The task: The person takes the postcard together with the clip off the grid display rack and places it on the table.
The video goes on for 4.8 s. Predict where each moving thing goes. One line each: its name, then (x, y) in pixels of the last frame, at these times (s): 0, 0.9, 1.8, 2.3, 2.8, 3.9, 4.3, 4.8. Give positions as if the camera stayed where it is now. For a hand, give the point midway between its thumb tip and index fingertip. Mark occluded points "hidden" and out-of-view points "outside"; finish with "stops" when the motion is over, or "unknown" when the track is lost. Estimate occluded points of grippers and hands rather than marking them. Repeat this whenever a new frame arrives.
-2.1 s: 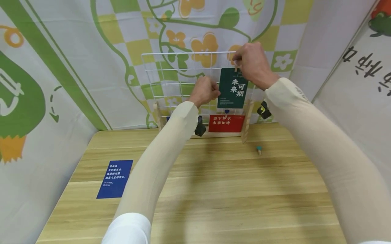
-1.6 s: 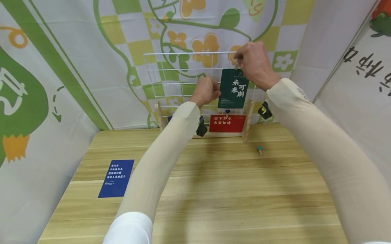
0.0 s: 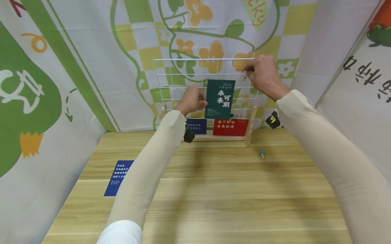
dark green postcard: (220, 99) (208, 107) (197, 116) (193, 122) (188, 128) (179, 142) (176, 146) (171, 152)
wooden clip with white heart: (246, 75) (254, 83) (261, 96) (266, 101) (269, 108) (270, 125) (270, 128) (271, 134)
left hand: (200, 106) (188, 113) (178, 121) (175, 127) (170, 133) (161, 146) (159, 150) (154, 156)
right hand: (239, 73) (247, 81) (255, 93) (259, 99) (262, 106) (263, 121) (263, 125) (264, 131)

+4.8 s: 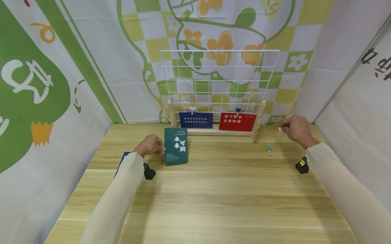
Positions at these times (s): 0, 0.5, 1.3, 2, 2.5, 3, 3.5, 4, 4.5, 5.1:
dark green postcard: (176, 146) (173, 151) (169, 157) (165, 162) (163, 165) (160, 166) (159, 167) stops
wooden clip with white heart: (280, 131) (280, 139) (278, 145) (278, 150) (277, 151) stops
left hand: (159, 149) (156, 154) (152, 159) (149, 164) (147, 166) (145, 168) (143, 168) stops
right hand: (272, 127) (272, 135) (271, 141) (270, 146) stops

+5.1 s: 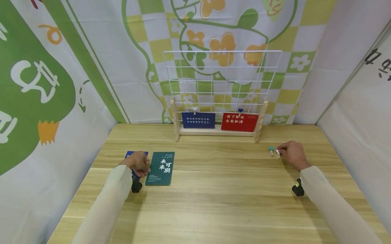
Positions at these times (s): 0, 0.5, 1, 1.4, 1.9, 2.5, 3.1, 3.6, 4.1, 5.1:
left hand: (144, 168) (144, 167) (145, 165) (150, 160) (154, 156) (164, 148) (169, 142) (174, 140) (176, 134) (179, 127)
right hand: (271, 148) (271, 148) (273, 143) (268, 137) (257, 132) (242, 125) (228, 123) (216, 120) (215, 119) (199, 115)

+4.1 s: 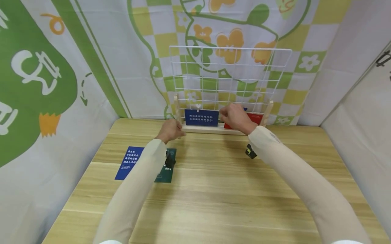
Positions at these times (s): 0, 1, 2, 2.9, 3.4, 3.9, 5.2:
left hand: (179, 131) (182, 125) (183, 121) (183, 116) stops
right hand: (219, 118) (203, 113) (192, 108) (190, 110) (189, 113) (189, 111) (188, 108)

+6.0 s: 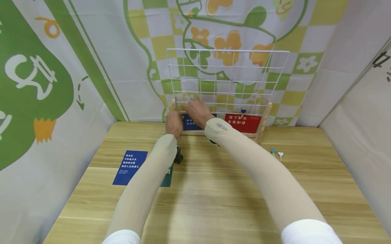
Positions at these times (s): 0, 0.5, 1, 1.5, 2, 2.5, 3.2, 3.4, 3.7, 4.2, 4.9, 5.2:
blue landscape-format postcard: (195, 123) (196, 123) (195, 124) (195, 129) (193, 135) (195, 142) (197, 147) (197, 148) (197, 150) (196, 151) (196, 153) (196, 154)
wooden clip with white heart: hidden hidden hidden (212, 112) (229, 115) (252, 121) (268, 129) (271, 130) (275, 133) (287, 141) (292, 149) (292, 152)
left hand: (179, 117) (178, 118) (175, 120) (173, 124) (170, 128) (172, 135) (175, 140) (175, 141) (175, 143) (175, 143) (175, 146) (175, 147)
right hand: (187, 110) (190, 110) (198, 110) (208, 109) (226, 111) (248, 118) (264, 125) (266, 127) (270, 130) (278, 138) (285, 145) (286, 148)

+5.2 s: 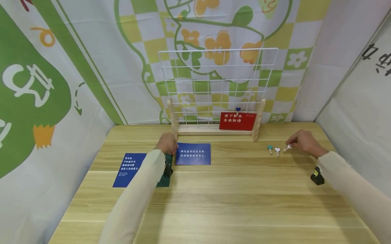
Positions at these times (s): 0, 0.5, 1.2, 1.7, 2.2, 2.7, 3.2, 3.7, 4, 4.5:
left hand: (172, 148) (172, 149) (172, 150) (172, 150) (172, 150) (172, 150) (172, 148) (175, 144) (177, 141) (187, 137)
right hand: (281, 144) (281, 148) (277, 148) (277, 148) (276, 148) (276, 148) (277, 148) (280, 141) (279, 135) (268, 132)

